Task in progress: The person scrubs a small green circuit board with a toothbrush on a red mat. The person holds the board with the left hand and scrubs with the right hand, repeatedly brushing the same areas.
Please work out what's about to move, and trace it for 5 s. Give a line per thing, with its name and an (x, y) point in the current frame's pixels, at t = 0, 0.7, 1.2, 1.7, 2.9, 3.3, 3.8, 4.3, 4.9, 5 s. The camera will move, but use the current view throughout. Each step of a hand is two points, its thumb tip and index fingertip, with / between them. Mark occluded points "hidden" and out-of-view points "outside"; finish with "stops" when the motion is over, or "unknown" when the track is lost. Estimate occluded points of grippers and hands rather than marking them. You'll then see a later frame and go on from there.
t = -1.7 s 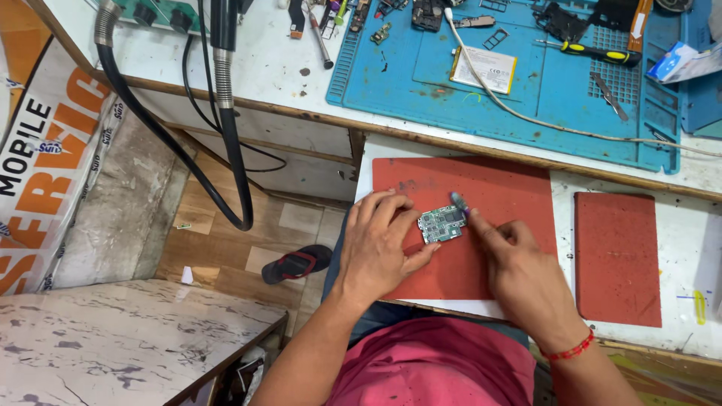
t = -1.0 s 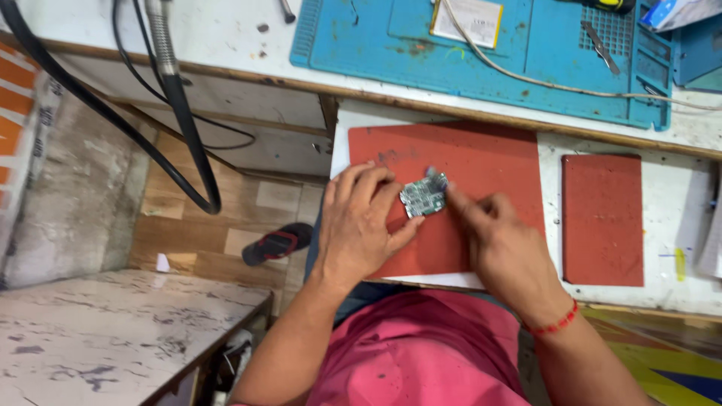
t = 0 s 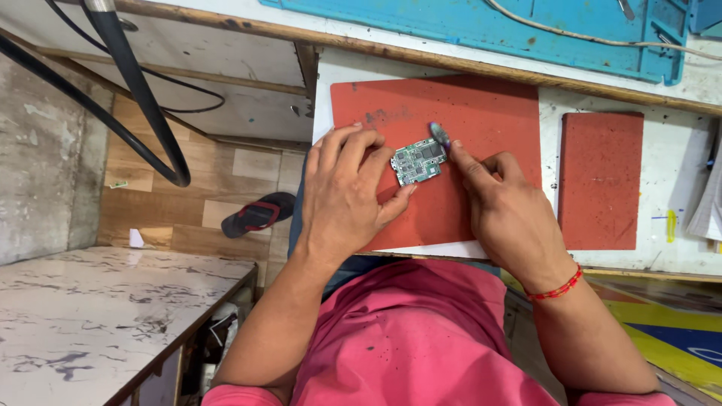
purple toothbrush: (444, 141) (430, 152) (436, 178) (422, 174) (428, 166) (444, 149) (433, 152) (433, 163) (443, 146) (417, 173)
right hand: (475, 192)/(455, 151) (463, 201)/(441, 159) (460, 209)/(441, 168) (470, 214)/(436, 178) (463, 203)/(433, 164) (478, 195)/(453, 155) (464, 198)/(444, 162) (469, 210)/(445, 168) (470, 195)/(451, 154) (454, 208)/(429, 169)

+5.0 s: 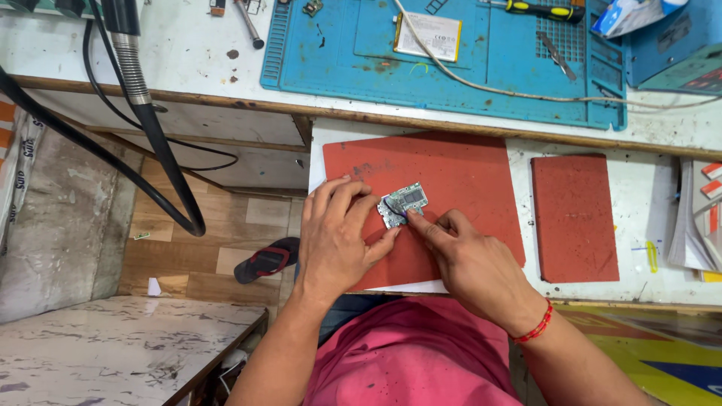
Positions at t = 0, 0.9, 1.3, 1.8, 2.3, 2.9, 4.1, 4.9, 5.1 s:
purple toothbrush: (400, 211) (427, 186) (404, 214) (406, 207) (398, 211) (422, 195) (415, 203) (423, 193) (408, 214)
right hand: (436, 241)/(412, 207) (457, 232)/(436, 193) (451, 247)/(417, 209) (446, 247)/(415, 208) (436, 246)/(405, 208) (455, 233)/(432, 194) (451, 239)/(423, 207) (456, 230)/(431, 197) (450, 246)/(420, 213)

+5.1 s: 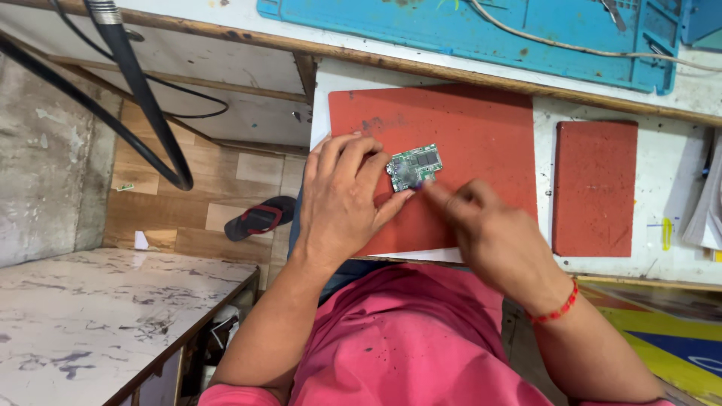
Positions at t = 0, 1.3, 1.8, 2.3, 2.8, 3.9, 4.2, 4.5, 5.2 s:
purple toothbrush: (415, 183) (428, 165) (411, 183) (410, 184) (411, 188) (417, 183) (431, 169) (436, 154) (424, 168)
right hand: (459, 219)/(430, 182) (464, 209)/(438, 171) (456, 219)/(427, 182) (454, 224)/(426, 185) (456, 224)/(424, 187) (458, 223)/(428, 184) (456, 209)/(437, 173) (464, 202)/(444, 161) (459, 208)/(432, 171)

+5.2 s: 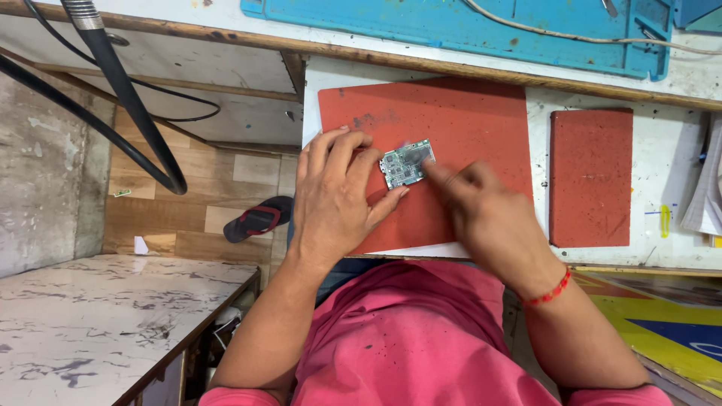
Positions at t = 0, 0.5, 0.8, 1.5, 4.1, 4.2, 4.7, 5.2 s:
purple toothbrush: (420, 161) (408, 177) (423, 160) (404, 179) (411, 158) (414, 153) (438, 165) (419, 148)
small green circuit board: (406, 164) (408, 163) (408, 163) (409, 161) (403, 167) (403, 167) (410, 178) (403, 164)
left hand: (402, 191)/(378, 155) (401, 192)/(379, 156) (402, 192)/(378, 156) (402, 194)/(380, 157) outside outside/(469, 379) (403, 205)/(381, 162) (397, 193)/(374, 155)
right hand: (455, 201)/(428, 164) (448, 213)/(419, 174) (457, 200)/(430, 161) (449, 213)/(418, 177) (432, 191)/(421, 163) (436, 194)/(428, 161) (474, 217)/(449, 166) (455, 196)/(429, 153)

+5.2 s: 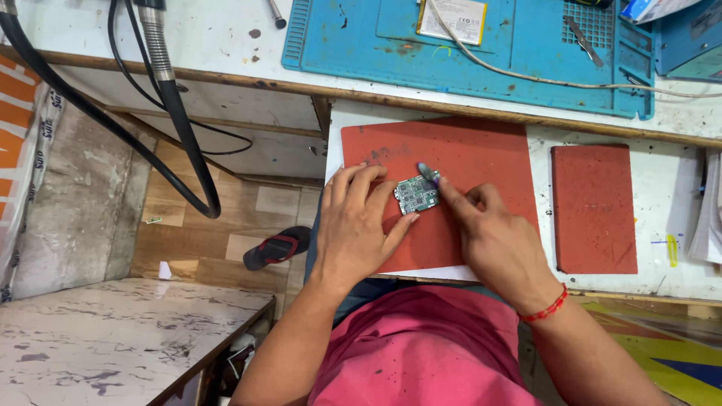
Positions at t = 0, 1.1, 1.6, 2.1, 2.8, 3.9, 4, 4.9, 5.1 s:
purple toothbrush: (433, 179) (414, 206) (415, 206) (417, 206) (409, 206) (446, 184) (419, 211) (442, 182) (435, 192)
right hand: (466, 223)/(442, 184) (455, 236)/(427, 205) (459, 235)/(426, 201) (460, 235)/(428, 204) (447, 233)/(419, 200) (476, 222)/(456, 188) (458, 242)/(430, 211) (466, 220)/(451, 189) (465, 228)/(442, 198)

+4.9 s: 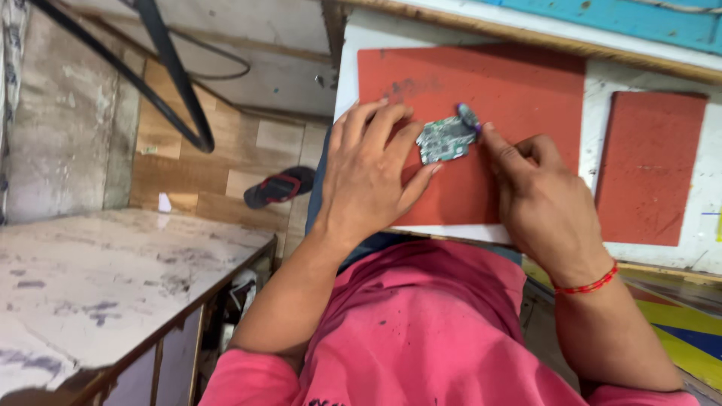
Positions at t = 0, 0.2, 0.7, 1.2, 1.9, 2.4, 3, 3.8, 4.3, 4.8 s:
purple toothbrush: (474, 125) (465, 137) (470, 126) (480, 125) (476, 129) (475, 123) (447, 144) (444, 145) (443, 150) (449, 142)
left hand: (434, 169)/(420, 128) (435, 167)/(419, 125) (434, 164)/(419, 125) (434, 166)/(420, 125) (437, 167)/(423, 125) (435, 165)/(421, 121) (436, 166)/(418, 122) (433, 166)/(416, 114) (434, 165)/(417, 121) (433, 164)/(417, 120)
right hand: (498, 172)/(485, 135) (496, 182)/(473, 144) (497, 171)/(482, 130) (503, 175)/(488, 135) (493, 173)/(484, 133) (499, 170)/(485, 130) (480, 186)/(456, 143) (488, 182)/(458, 146) (495, 188)/(460, 152) (492, 180)/(463, 141)

